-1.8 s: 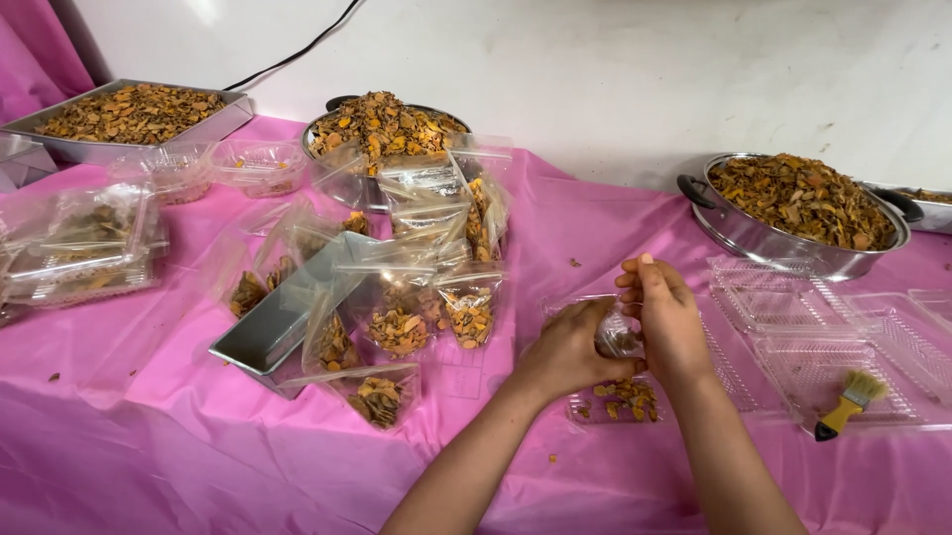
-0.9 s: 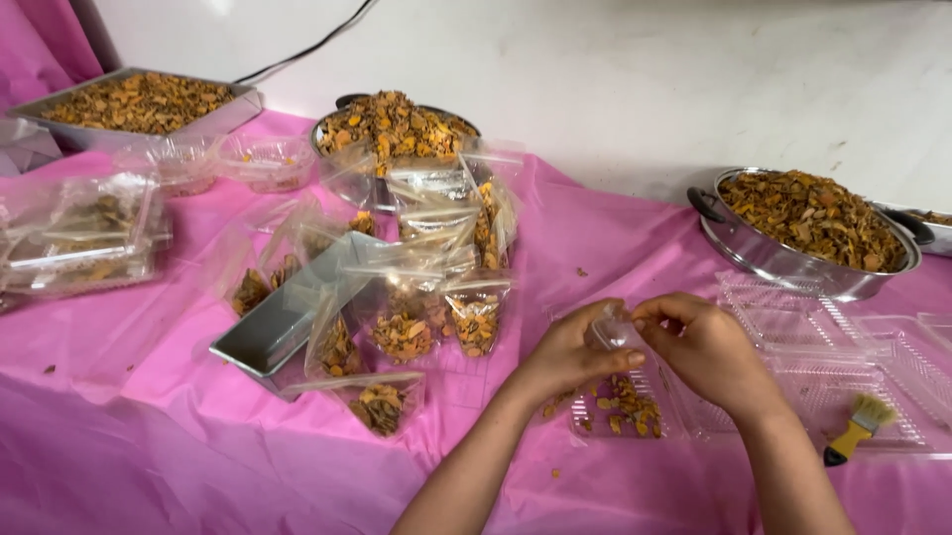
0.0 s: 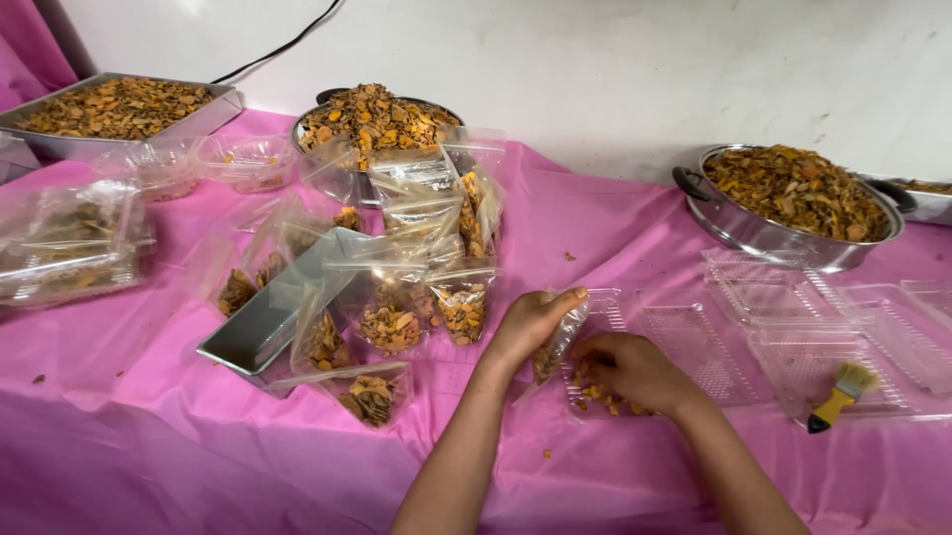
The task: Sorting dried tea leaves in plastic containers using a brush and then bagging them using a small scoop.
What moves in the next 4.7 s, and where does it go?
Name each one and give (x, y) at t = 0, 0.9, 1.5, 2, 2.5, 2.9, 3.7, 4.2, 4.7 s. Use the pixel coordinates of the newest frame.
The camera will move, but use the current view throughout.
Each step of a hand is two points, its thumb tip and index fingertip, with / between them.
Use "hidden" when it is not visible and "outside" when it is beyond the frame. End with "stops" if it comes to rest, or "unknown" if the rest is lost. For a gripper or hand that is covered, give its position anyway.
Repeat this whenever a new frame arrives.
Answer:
clear zip bag of tea leaves: (556, 342) (559, 348) (598, 328) (611, 327) (612, 333) (611, 332) (614, 337) (554, 322) (556, 338)
small heap of dried tea leaves: (602, 389) (586, 378) (618, 384) (641, 294) (628, 309) (620, 325) (613, 399) stops
left hand: (589, 299)/(573, 318) (593, 304)/(579, 324) (626, 363)/(598, 279) (630, 366)/(608, 290) (632, 367)/(607, 290) (630, 366)/(605, 290) (636, 374)/(613, 293) (587, 305)/(538, 245) (577, 270)/(563, 266)
right hand: (589, 367)/(575, 354) (569, 387)/(573, 363) (609, 339)/(610, 332) (649, 277)/(639, 279) (638, 305)/(634, 292) (641, 309)/(635, 296) (667, 264)/(653, 274) (652, 310)/(641, 305) (567, 335)/(565, 323)

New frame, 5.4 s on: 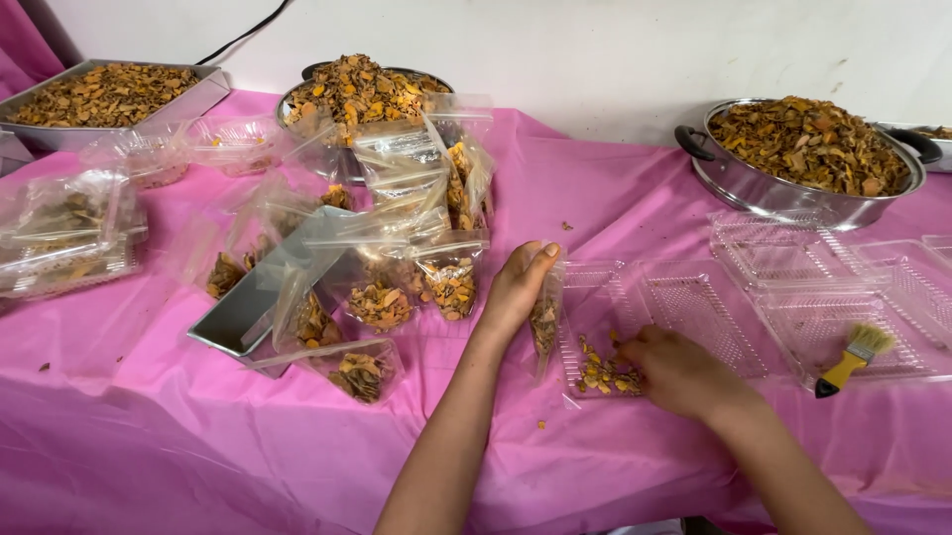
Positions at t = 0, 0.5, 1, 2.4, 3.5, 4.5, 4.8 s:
clear zip bag of tea leaves: (544, 320) (544, 317) (542, 317) (543, 320) (571, 315) (559, 325) (551, 322)
small heap of dried tea leaves: (610, 372) (595, 366) (595, 366) (594, 349) (556, 355) (548, 358) (546, 340)
left hand: (563, 243)/(549, 243) (560, 246)/(544, 257) (562, 246)/(545, 249) (562, 248)/(551, 252) (612, 320)/(582, 243) (613, 307)/(577, 250) (595, 277)/(561, 255)
right hand: (645, 379)/(623, 361) (639, 362)/(628, 361) (651, 366)/(647, 373) (593, 384)/(596, 325) (630, 274)/(617, 257) (610, 299)/(591, 277) (579, 330)/(574, 306)

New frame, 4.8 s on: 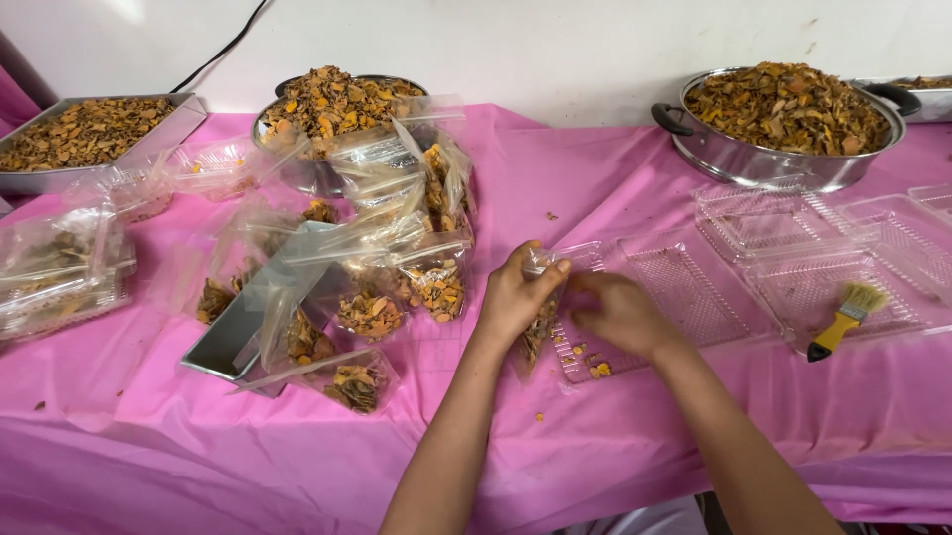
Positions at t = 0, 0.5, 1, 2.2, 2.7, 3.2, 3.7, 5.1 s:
left hand: (576, 266)/(543, 247) (566, 260)/(541, 255) (566, 262)/(539, 256) (565, 259)/(541, 258) (567, 260)/(539, 256) (565, 258)/(539, 255) (581, 278)/(547, 247) (563, 249)/(556, 254)
right hand: (568, 319)/(562, 296) (599, 337)/(589, 333) (594, 345)/(590, 329) (614, 346)/(606, 338) (612, 348)/(597, 346) (594, 362)/(572, 351) (596, 354)/(584, 350) (556, 325)/(565, 324)

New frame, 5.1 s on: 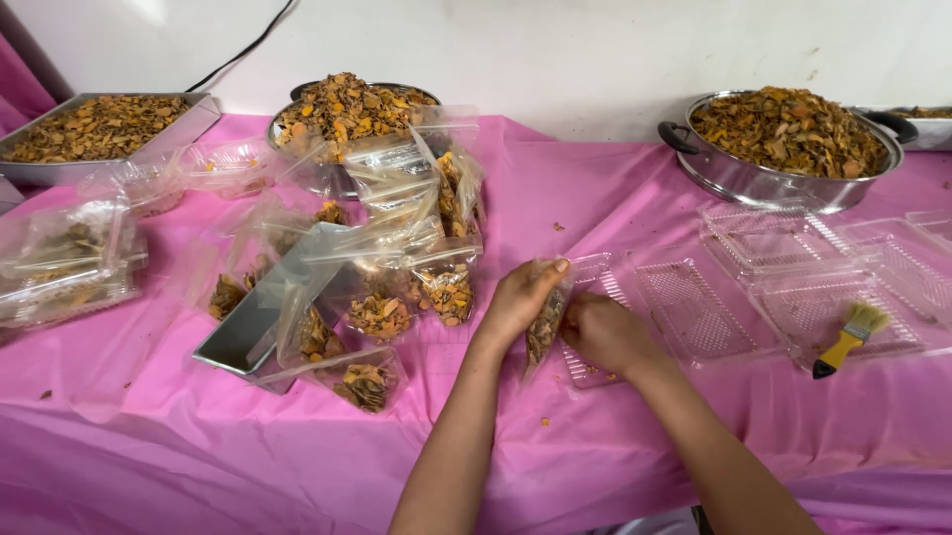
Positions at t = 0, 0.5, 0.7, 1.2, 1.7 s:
right hand: (561, 335)/(569, 334) (632, 369)/(626, 369) (637, 388)/(635, 389) (618, 386)/(618, 381) (595, 388)/(582, 382)

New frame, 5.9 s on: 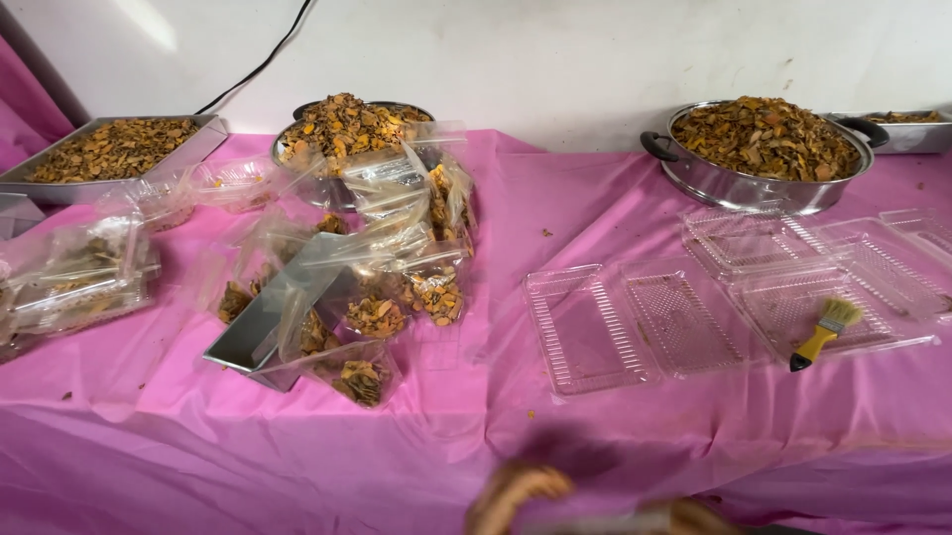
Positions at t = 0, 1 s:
left hand: (529, 482)/(552, 480) (404, 448)/(384, 433)
right hand: (650, 513)/(634, 490) (774, 330)/(797, 299)

